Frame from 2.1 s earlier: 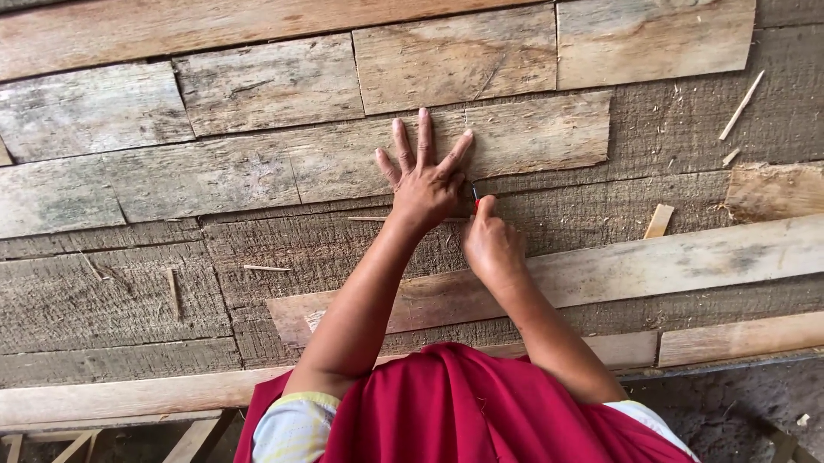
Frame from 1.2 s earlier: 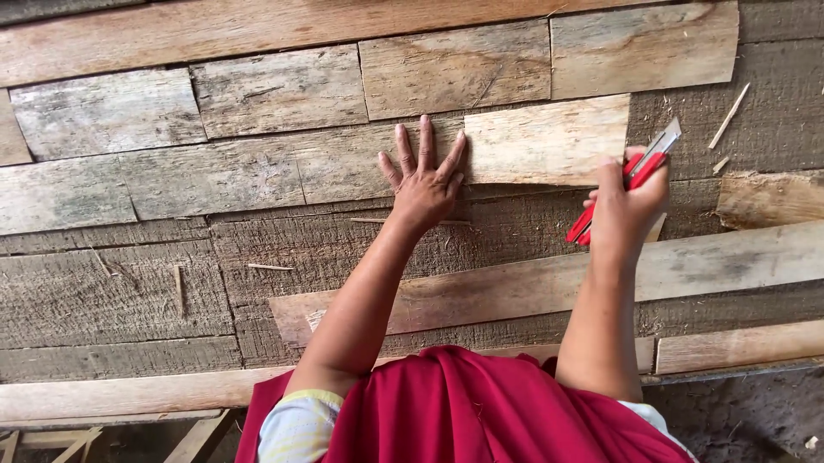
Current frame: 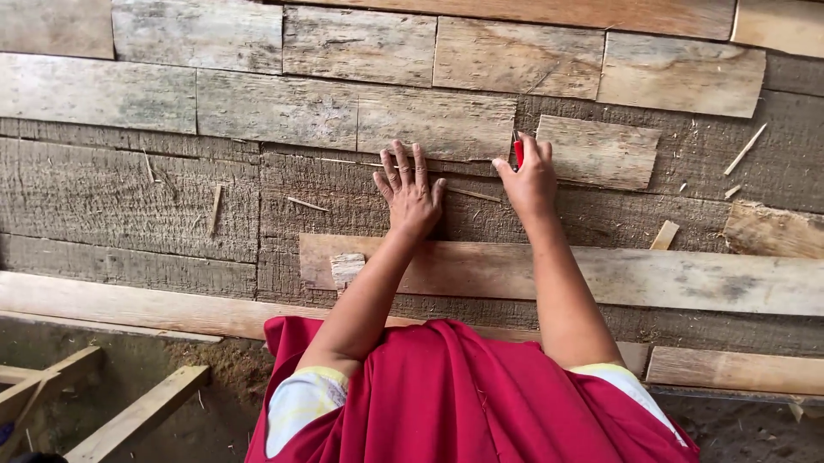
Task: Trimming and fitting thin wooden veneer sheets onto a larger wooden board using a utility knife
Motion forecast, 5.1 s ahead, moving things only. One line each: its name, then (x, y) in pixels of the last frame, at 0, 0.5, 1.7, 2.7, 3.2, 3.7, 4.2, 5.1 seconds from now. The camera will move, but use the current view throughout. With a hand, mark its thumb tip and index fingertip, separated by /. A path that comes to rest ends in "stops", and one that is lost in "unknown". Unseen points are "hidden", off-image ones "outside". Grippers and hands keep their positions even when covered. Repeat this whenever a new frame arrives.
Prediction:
red utility knife: (519, 153) (518, 152) (482, 179) (513, 207) (344, 182) (316, 157) (325, 144) (247, 182)
long pale veneer strip: (595, 275) (595, 275) (595, 275) (545, 256) (412, 233) (386, 217) (374, 193) (321, 195)
left hand: (442, 179)/(415, 144) (444, 182)/(415, 146) (413, 175)/(374, 149) (394, 206)/(377, 214) (293, 193)/(282, 171) (266, 188)/(243, 154) (260, 204)/(241, 150) (233, 212)/(215, 148)
right hand: (496, 162)/(520, 134) (498, 158)/(518, 134) (475, 196)/(480, 177) (495, 220)/(509, 210) (331, 193)/(343, 181) (304, 167)/(316, 156) (312, 158)/(326, 150) (238, 209)/(249, 144)

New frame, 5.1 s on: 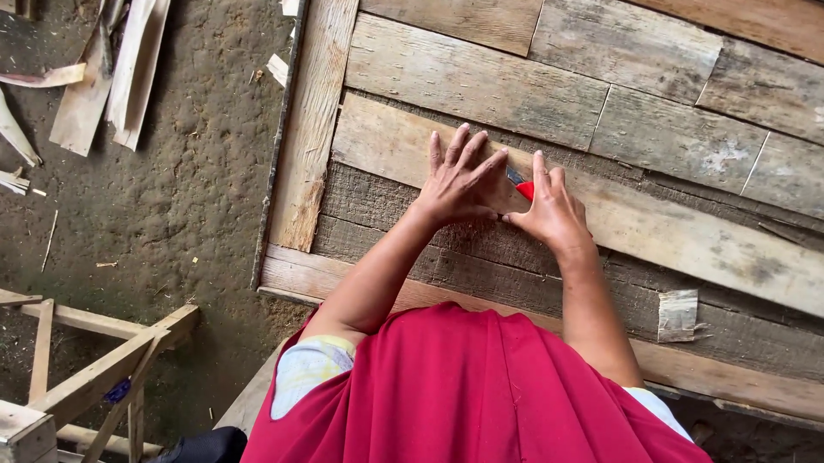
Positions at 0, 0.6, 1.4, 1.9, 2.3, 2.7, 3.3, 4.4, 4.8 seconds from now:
red utility knife: (528, 190) (523, 188) (526, 193) (522, 193) (521, 191) (524, 193) (524, 188) (495, 182) (496, 181)
long pale veneer strip: (621, 219) (617, 209) (624, 208) (624, 200) (619, 204) (619, 205) (631, 213) (630, 192) (630, 192)
left hand: (488, 216)/(503, 149) (484, 212)/(495, 146) (481, 209)/(494, 146) (481, 208)/(492, 145) (481, 211)/(493, 147) (487, 211)/(497, 146) (479, 191)/(481, 141) (472, 183)/(483, 132) (470, 184)/(483, 131)
right hand: (509, 216)/(540, 151) (502, 213)/(534, 152) (512, 207)/(542, 148) (507, 207)/(534, 156) (503, 209)/(531, 155) (508, 209)/(535, 157) (510, 208)/(533, 158) (493, 154)/(505, 149) (496, 153)/(506, 149)

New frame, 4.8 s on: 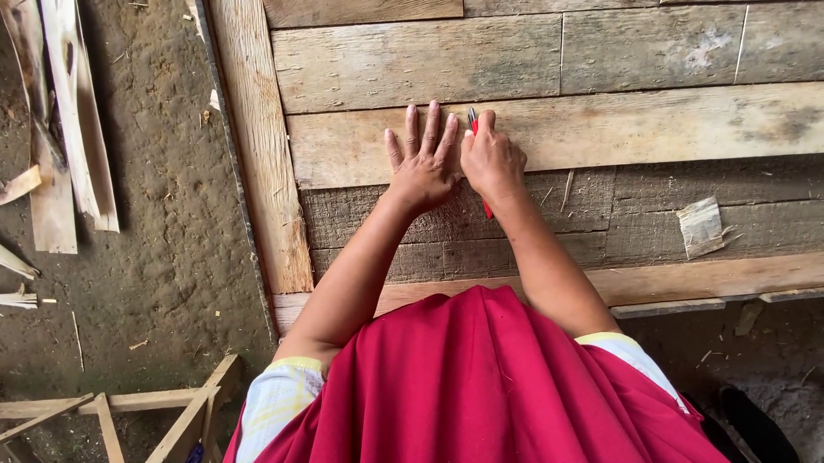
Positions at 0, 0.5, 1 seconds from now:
red utility knife: (480, 163) (483, 166) (486, 182)
right hand: (470, 136)/(480, 127) (475, 137)/(482, 127) (480, 153)/(491, 142)

